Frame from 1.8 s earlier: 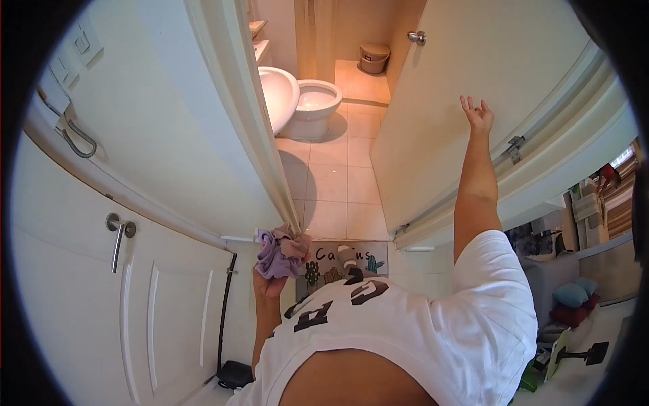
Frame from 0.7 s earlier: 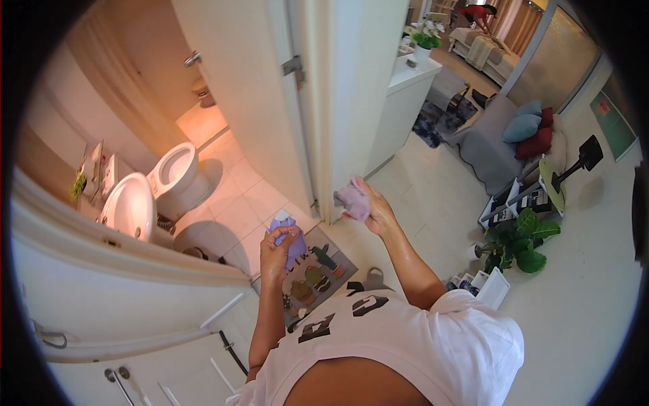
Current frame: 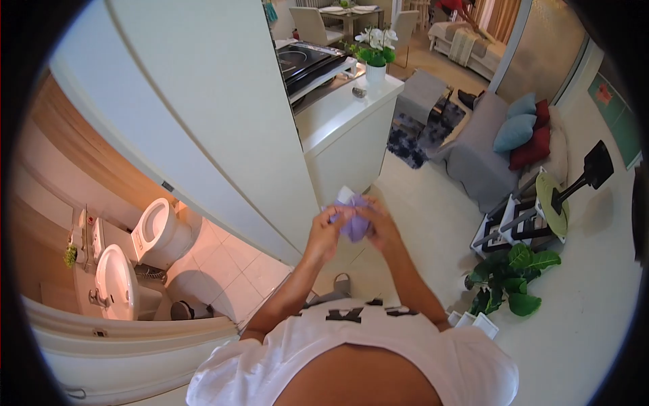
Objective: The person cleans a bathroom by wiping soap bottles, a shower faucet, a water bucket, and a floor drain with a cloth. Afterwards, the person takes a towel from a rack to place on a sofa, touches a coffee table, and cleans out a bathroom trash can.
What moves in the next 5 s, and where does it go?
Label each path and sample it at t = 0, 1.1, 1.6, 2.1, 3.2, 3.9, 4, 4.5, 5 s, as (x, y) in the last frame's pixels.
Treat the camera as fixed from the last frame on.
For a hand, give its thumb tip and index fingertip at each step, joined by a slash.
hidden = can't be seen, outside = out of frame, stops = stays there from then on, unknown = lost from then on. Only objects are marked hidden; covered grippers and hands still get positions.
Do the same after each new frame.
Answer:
cream door with round knob: (142, 171) (142, 171) (142, 171) (142, 171) (142, 171) (142, 171) (142, 171) (153, 145) (183, 133)
purple cloth: (351, 218) (306, 140) (306, 140) hidden hidden hidden hidden hidden hidden
pale pink cloth: (371, 221) (345, 244) hidden hidden outside (272, 338) (262, 322) (242, 265) (190, 219)
left hand: (348, 213)/(351, 209) (324, 243)/(326, 241) (368, 392)/(367, 392) outside (306, 404)/(310, 400) (183, 279)/(188, 269) (175, 242)/(179, 229) (174, 192)/(181, 185) (153, 177)/(160, 170)
right hand: (361, 203)/(361, 193) (340, 241)/(337, 233) (366, 399)/(368, 397) outside outside (274, 324)/(274, 325) (263, 306)/(263, 307) (242, 251)/(243, 251) (191, 208)/(193, 209)

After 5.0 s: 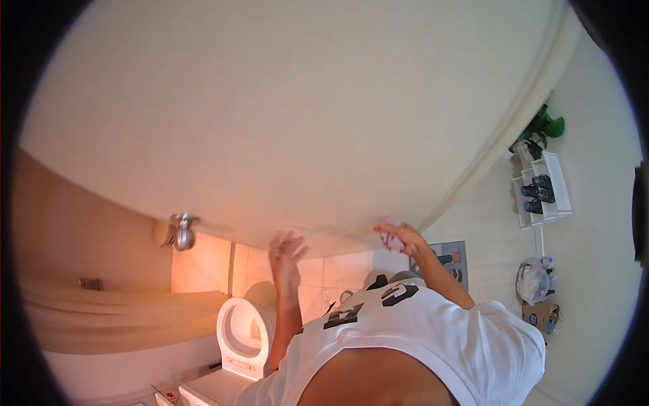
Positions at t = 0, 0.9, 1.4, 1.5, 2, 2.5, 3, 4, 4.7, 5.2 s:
cream door with round knob: (304, 142) (249, 125) (260, 134) (260, 134) (260, 134) hidden hidden hidden hidden hidden
pale pink cloth: (392, 238) (371, 229) (349, 232) (335, 244) (219, 234) (147, 216) (131, 221) (97, 281) (85, 274) (84, 275)
white towel: hidden (149, 174) (156, 168) (161, 166) (176, 160) (176, 160) (176, 160) hidden hidden hidden
left hand: (296, 238)/(283, 228) (212, 210)/(206, 197) (160, 164)/(156, 165) (163, 164)/(164, 164) (148, 218)/(150, 217) (137, 231)/(141, 231) (122, 238)/(125, 239) (81, 291)/(79, 299) (83, 296)/(80, 299) (79, 296)/(75, 299)
right hand: (384, 226)/(380, 228) (374, 204)/(367, 212) (361, 214)/(349, 221) (344, 225)/(336, 231) (215, 228)/(218, 230) (143, 213)/(144, 211) (125, 216)/(127, 221) (96, 285)/(96, 280) (83, 283)/(79, 280) (82, 284)/(77, 281)

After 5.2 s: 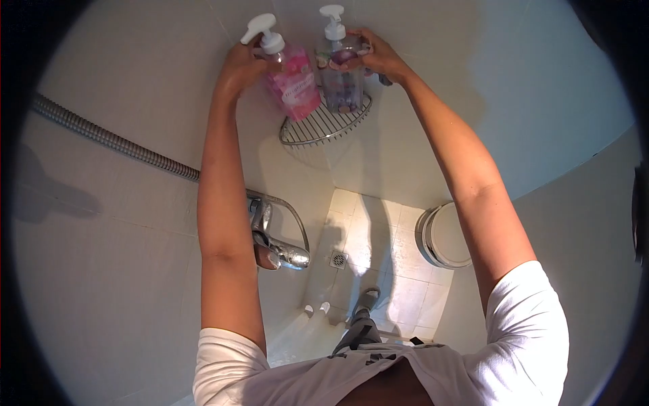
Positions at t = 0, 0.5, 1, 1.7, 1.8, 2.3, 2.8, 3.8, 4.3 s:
pale pink cloth: (383, 77) (379, 84) (313, 137) (323, 136) (325, 135) (322, 173) (312, 153) (318, 166) (333, 146)
pink pump bottle: (293, 81) (301, 94) (302, 87) stops
left hand: (279, 63)/(266, 32) (293, 76)/(282, 47) (295, 64)/(284, 43) (287, 61)/(280, 44) (288, 57)/(281, 46) (290, 57)/(283, 47) (288, 58)/(281, 48) (286, 63)/(282, 50) (295, 63)/(285, 44)
right hand: (345, 65)/(350, 31) (345, 73)/(350, 42) (303, 133)/(298, 134) (321, 145)/(313, 136) (325, 147)/(316, 136) (338, 154)/(326, 152) (322, 143)/(316, 136) (322, 154)/(319, 150) (333, 145)/(331, 136)

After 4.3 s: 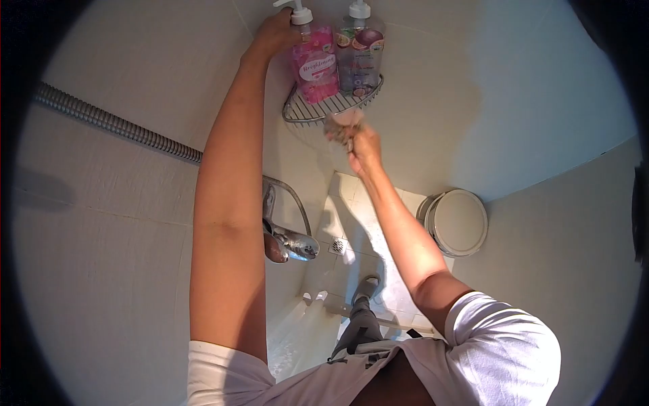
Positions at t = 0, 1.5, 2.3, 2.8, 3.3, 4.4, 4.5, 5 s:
pale pink cloth: (344, 125) (401, 40) (339, 10) hidden hidden (428, 366) (407, 371) (235, 317)
pink pump bottle: (314, 63) (314, 69) (312, 73) (300, 65) stops
left hand: (307, 33)/(295, 13) (320, 40)/(291, 2) (326, 43)/(292, 4) (409, 140)/(361, 91) (393, 265)/(392, 251) (421, 378)/(420, 363) (406, 372)/(400, 355) (262, 392)/(221, 373)
right hand: (344, 124)/(341, 114) (372, 13)/outside (323, 20)/outside (435, 46)/(424, 35) (412, 108)/(406, 105) (450, 352)/(440, 342) (439, 371)/(428, 349) (232, 311)/(222, 303)

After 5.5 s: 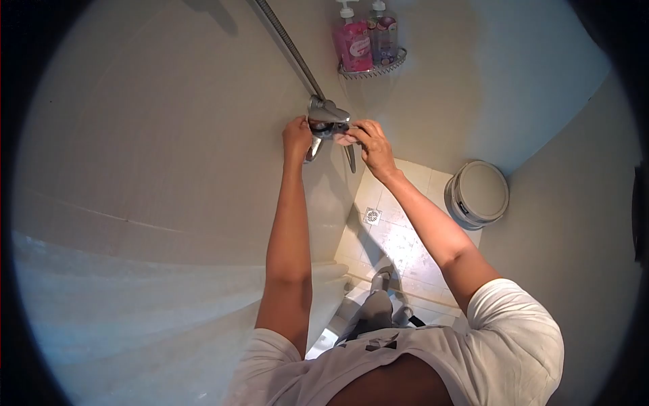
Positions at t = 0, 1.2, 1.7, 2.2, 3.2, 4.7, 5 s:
pale pink cloth: (346, 136) (356, 122) (413, 106) (342, 126) (341, 99) hidden hidden
left hand: (300, 118)/(301, 113) (351, 85)/(346, 81) (377, 53)/(388, 46) unknown
right hand: (363, 138)/(351, 128) (355, 123)/(356, 105) (393, 70)/(398, 81) (331, 128)/(342, 114) (339, 98)/(339, 91) (317, 110)/(327, 104) (328, 105)/(329, 104)

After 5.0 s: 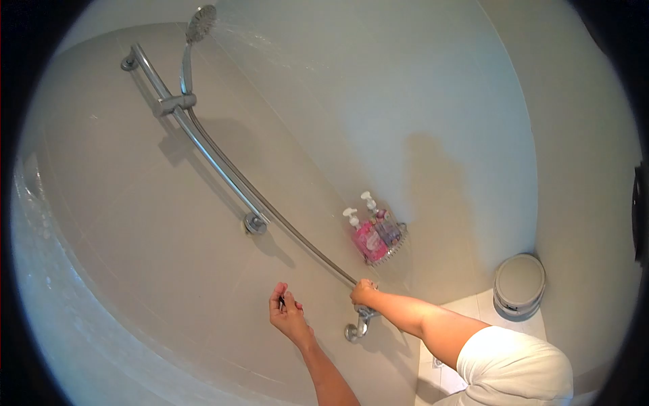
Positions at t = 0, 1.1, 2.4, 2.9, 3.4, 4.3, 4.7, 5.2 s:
pale pink cloth: hidden hidden (482, 390) (480, 386) (476, 391) (478, 391) (471, 395) (467, 380)
gray lidded bucket: (518, 286) (518, 286) (514, 290) (512, 299) (494, 320) (473, 342) (476, 341) (467, 340)
left hand: (289, 291)/(283, 283) (324, 306)/(320, 300) (485, 387)/(484, 389) (484, 384)/(482, 386) (480, 389)/(479, 391) (481, 389)/(480, 390) (475, 394)/(474, 394) (461, 371)/(463, 375)
right hand: (361, 297)/(362, 296) (356, 306)/(347, 300) (515, 303)/(515, 297) (507, 309)/(507, 309) (485, 338)/(483, 336) (496, 337)/(503, 332) (500, 339)/(506, 337) (486, 338)/(493, 333)

